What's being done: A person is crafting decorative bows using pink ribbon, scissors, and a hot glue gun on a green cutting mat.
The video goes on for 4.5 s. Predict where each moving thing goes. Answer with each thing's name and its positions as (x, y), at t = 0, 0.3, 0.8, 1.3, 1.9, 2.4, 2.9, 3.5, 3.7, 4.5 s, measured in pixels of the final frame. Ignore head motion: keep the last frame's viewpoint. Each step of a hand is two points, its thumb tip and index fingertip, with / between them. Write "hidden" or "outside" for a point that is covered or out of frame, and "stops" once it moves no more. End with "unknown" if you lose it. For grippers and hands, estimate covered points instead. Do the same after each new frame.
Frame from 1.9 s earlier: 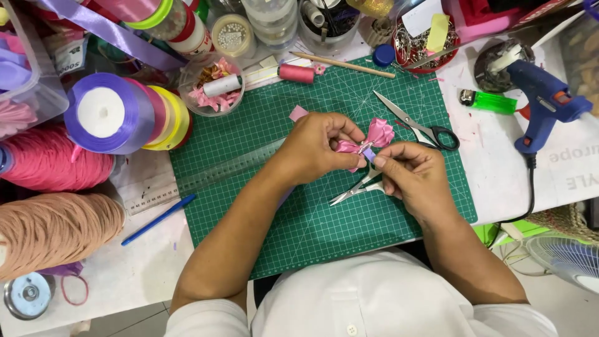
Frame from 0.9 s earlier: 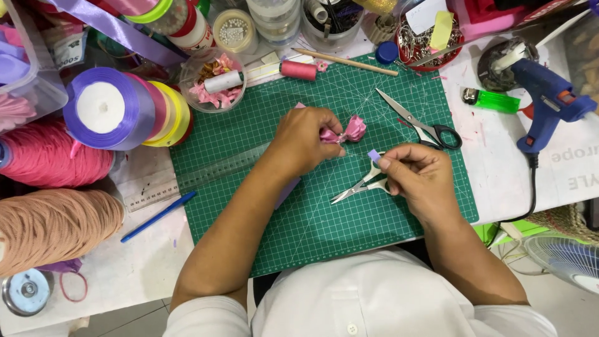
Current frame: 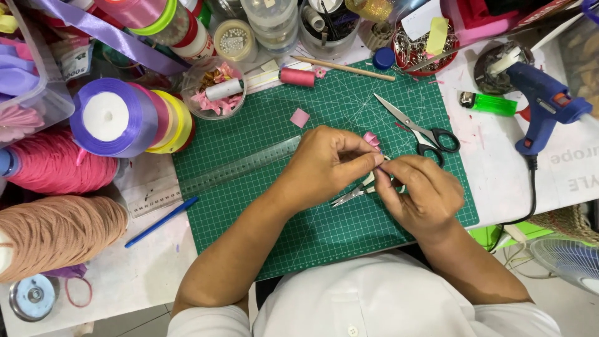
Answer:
small purple ribbon piece: (382, 163) (377, 166) (386, 164) (377, 144) (380, 136) (382, 140) (383, 145) (383, 145) (381, 145) (379, 132)
white-handled scissors: (358, 191) (358, 191) (358, 191) (358, 191) (425, 195) (401, 193) (400, 192) (398, 191) (398, 191) (411, 188)
left hand: (375, 160)/(381, 162) (371, 158)/(379, 159) (375, 169)/(379, 168) (361, 149)/(369, 152) (376, 139)/(377, 141) (374, 144)/(379, 143) (374, 148)/(378, 148) (373, 147)/(378, 146) (372, 148)/(378, 146) (373, 134)/(378, 135)
right hand: (380, 160)/(382, 163) (382, 164)/(380, 166) (392, 163)/(391, 164) (397, 183)/(388, 171) (417, 225)/(416, 215) (399, 223)/(399, 219) (397, 220)/(399, 220) (390, 217)/(399, 223) (389, 217)/(400, 224) (409, 208)/(422, 208)

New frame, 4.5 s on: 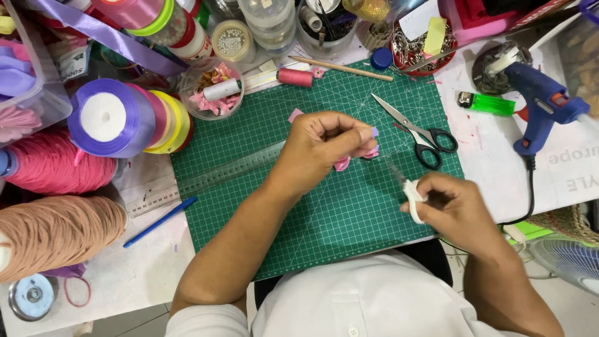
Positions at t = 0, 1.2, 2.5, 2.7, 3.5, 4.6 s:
small purple ribbon piece: (374, 132) (404, 180) (370, 169) stops
white-handled scissors: (408, 187) (376, 184) stops
left hand: (369, 134)/(374, 135) (344, 169)/(330, 142) (354, 169)/(346, 137) (354, 170)/(347, 135) (358, 174)/(351, 137) (357, 174)/(349, 138)
right hand: (406, 207)/(419, 207) (405, 179)/(411, 180) (375, 168)/(396, 152) stops

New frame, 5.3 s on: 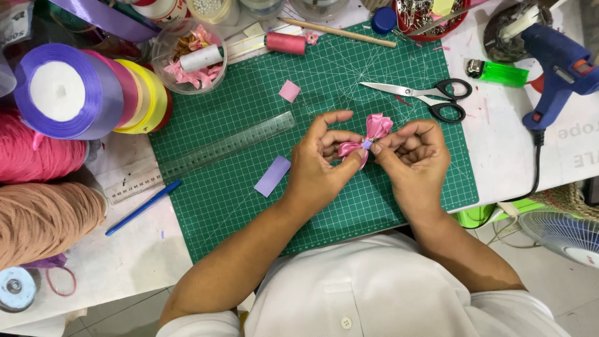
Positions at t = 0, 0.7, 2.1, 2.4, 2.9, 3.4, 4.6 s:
pink ribbon bow: (367, 140) (366, 140) (351, 126) (358, 130) (359, 132) (307, 98) (324, 107)
small purple ribbon piece: (367, 144) (365, 145) hidden hidden hidden (410, 134) (410, 134)
left hand: (359, 153)/(349, 113) (356, 150)/(349, 110) (343, 134)/(326, 105) (352, 139)/(331, 106) (353, 139)/(334, 115) (302, 108)/(277, 88) (316, 115)/(297, 92)
right hand: (376, 145)/(402, 131) (372, 150)/(399, 138) (399, 134)/(396, 129) (371, 140)/(374, 132) (365, 140)/(367, 141) (429, 138)/(414, 155) (532, 105)/(552, 97)

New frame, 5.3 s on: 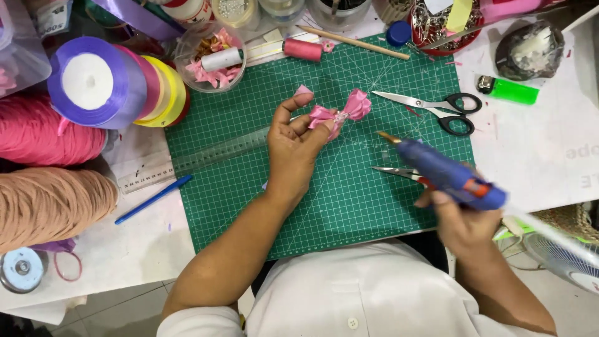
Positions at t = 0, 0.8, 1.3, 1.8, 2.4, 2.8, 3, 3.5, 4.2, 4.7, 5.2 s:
pink ribbon bow: (341, 115) (347, 119) (347, 119) (347, 119) (348, 119) (348, 119) (347, 118) (327, 108) (274, 81) (295, 91) (311, 98)
blue hot glue gun: (447, 175) (404, 166) (400, 168) (402, 167) (401, 168) (402, 168) (403, 168) (565, 127) (570, 87) stops
left hand: (332, 124)/(312, 99) (342, 130)/(317, 104) (341, 131)/(318, 105) (342, 132)/(319, 106) (342, 132)/(319, 106) (342, 131)/(319, 106) (340, 130)/(318, 106) (318, 117)/(298, 97) (265, 91)/(243, 77) (284, 100)/(263, 83) (302, 110)/(280, 88)
right hand: (437, 191)/(447, 169) (397, 176)/(404, 171) (395, 180)/(401, 178) (397, 180)/(403, 178) (397, 180)/(402, 180) (399, 179)/(404, 179) (399, 179)/(404, 179) (542, 135)/(573, 108) (544, 123)/(559, 119) (455, 164)/(430, 148) (430, 159)/(434, 144)

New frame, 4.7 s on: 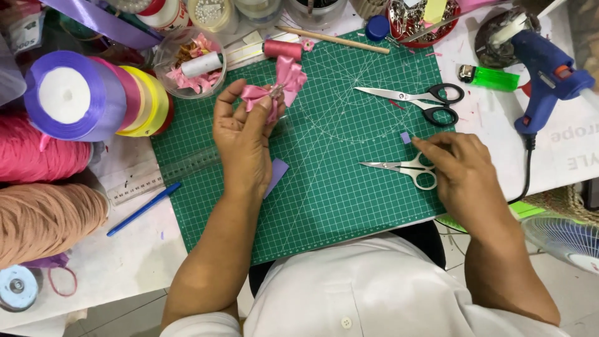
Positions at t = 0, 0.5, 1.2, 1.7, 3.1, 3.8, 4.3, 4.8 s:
pink ribbon bow: (276, 91) (292, 98) (302, 103) (304, 103) (306, 96) (278, 89) (312, 112) (245, 82)
small purple ribbon piece: (405, 138) (405, 138) (401, 135) (400, 129) (342, 80) (347, 83) (325, 139) (340, 112)
left hand: (266, 101)/(244, 85) (284, 110)/(261, 89) (297, 113)/(272, 93) (298, 113)/(273, 93) (291, 107)/(288, 91) (264, 100)/(261, 88) (295, 126)/(297, 98) (235, 100)/(229, 82)
right hand: (441, 154)/(415, 140) (416, 151)/(418, 136) (409, 138)/(411, 134) (405, 132)/(411, 133) (345, 86)/(349, 83) (351, 79)/(358, 79) (329, 101)/(328, 96) (416, 30)/(405, 30)

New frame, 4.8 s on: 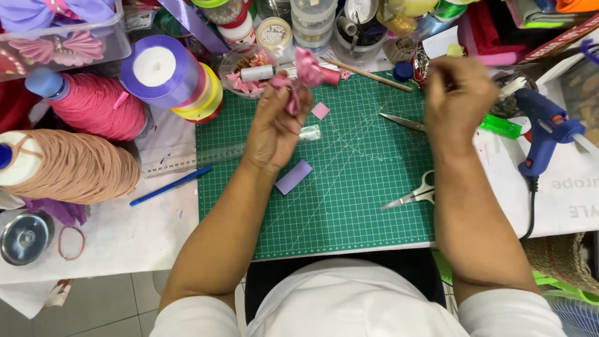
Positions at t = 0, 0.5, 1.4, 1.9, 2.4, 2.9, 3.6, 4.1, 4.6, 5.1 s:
pink ribbon bow: (298, 80) (309, 83) (341, 108) (344, 110) (344, 110) (346, 111) (346, 110) (344, 111) (345, 121) (346, 126)
small purple ribbon piece: (369, 121) (390, 94) (344, 115) (344, 113) (344, 113) (345, 113) (345, 113) (343, 112) (345, 120) (346, 128)
left hand: (287, 91)/(284, 79) (301, 95)/(283, 84) (338, 119)/(317, 102) (341, 121)/(321, 104) (341, 121)/(322, 105) (344, 122)/(324, 105) (344, 121)/(327, 103) (339, 117)/(323, 101) (341, 121)/(327, 97) (340, 127)/(335, 99)
right hand: (438, 67)/(430, 64) (387, 93)/(390, 86) (348, 117)/(366, 105) (348, 114)/(364, 107) (346, 113)/(362, 107) (349, 112)/(360, 109) (349, 112)/(360, 108) (346, 113)/(359, 107) (345, 122)/(365, 98) (348, 125)/(346, 104)

